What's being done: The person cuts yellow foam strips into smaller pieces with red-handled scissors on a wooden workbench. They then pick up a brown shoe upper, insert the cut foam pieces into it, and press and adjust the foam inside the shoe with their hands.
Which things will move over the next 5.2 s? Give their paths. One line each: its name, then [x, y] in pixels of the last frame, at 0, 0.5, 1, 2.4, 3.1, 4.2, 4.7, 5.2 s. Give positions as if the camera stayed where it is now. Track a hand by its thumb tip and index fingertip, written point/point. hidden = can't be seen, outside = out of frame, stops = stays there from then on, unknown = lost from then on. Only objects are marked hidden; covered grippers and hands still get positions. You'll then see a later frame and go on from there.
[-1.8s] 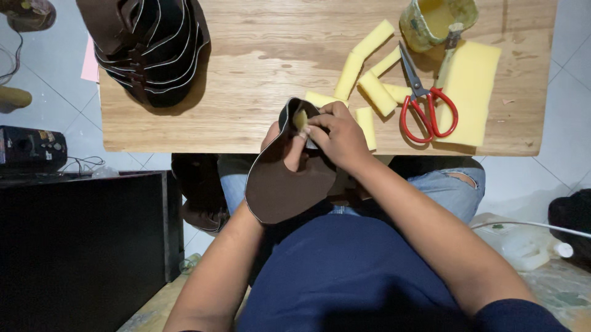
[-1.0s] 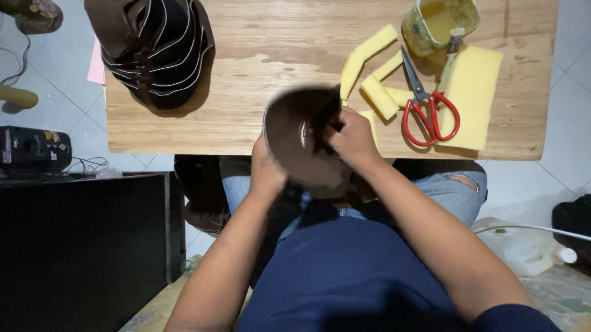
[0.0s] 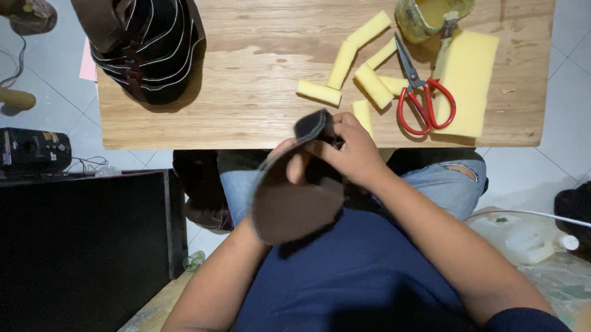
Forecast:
brown shoe upper: [297, 187] [276, 181] [290, 190] [283, 200] [283, 194] [307, 204] stops
left hand: [320, 154]/[314, 134] [320, 153]/[324, 138] [336, 182]/[332, 144] [301, 146]/[311, 148] [314, 150]/[319, 135] [306, 147]/[303, 138] [314, 156]/[305, 137] [317, 155]/[304, 136]
right hand: [317, 145]/[326, 139] [323, 150]/[319, 143] [318, 152]/[320, 142] [320, 162]/[334, 142] [324, 150]/[328, 151] [324, 158]/[332, 149] [326, 153]/[337, 140] [327, 151]/[336, 139]

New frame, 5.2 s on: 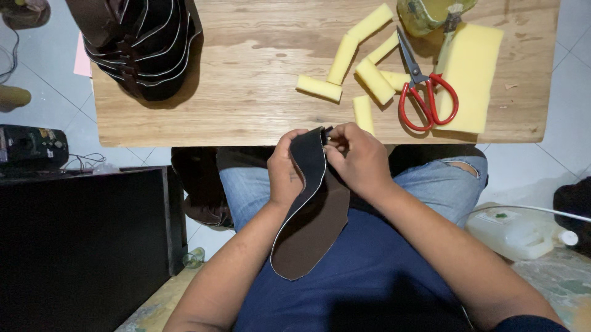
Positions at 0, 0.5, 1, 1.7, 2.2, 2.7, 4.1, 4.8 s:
brown shoe upper: [309, 203] [311, 201] [310, 199] [283, 181] [264, 172] [267, 172] [284, 182] [314, 190]
left hand: [317, 152]/[304, 132] [316, 150]/[303, 130] [312, 147]/[301, 127] [311, 137]/[310, 128] [325, 142]/[317, 143] [327, 149]/[315, 145] [317, 140]/[307, 131] [313, 145]/[306, 130]
right hand: [327, 147]/[337, 136] [329, 145]/[333, 140] [332, 142]/[336, 137] [336, 128]/[342, 126] [335, 128]/[331, 134] [334, 131]/[332, 137] [328, 146]/[335, 139] [325, 156]/[334, 153]

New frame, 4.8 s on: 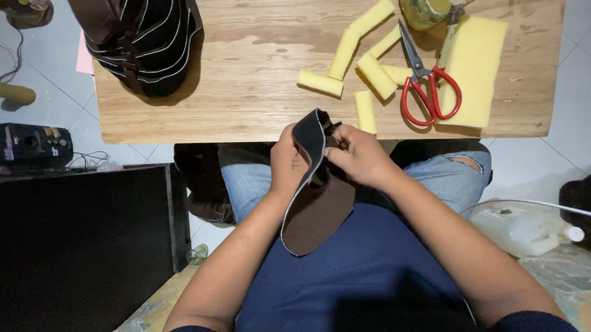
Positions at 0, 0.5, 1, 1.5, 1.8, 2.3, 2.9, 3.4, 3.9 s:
brown shoe upper: [316, 186] [321, 187] [313, 197] [312, 199] [315, 203] [315, 197] [318, 202] [315, 202] [315, 209]
left hand: [315, 141]/[308, 126] [321, 144]/[312, 125] [319, 139]/[316, 132] [320, 141]/[322, 132] [323, 144]/[326, 137] [311, 133]/[316, 142] [322, 138]/[327, 144] [324, 153]/[323, 151] [323, 153]/[326, 144]
right hand: [327, 153]/[336, 149] [331, 146]/[333, 143] [327, 160]/[339, 144] [331, 158]/[342, 151] [331, 160]/[342, 152] [329, 155]/[348, 146] [332, 156]/[339, 154] [336, 152]/[349, 129] [334, 155]/[343, 145]

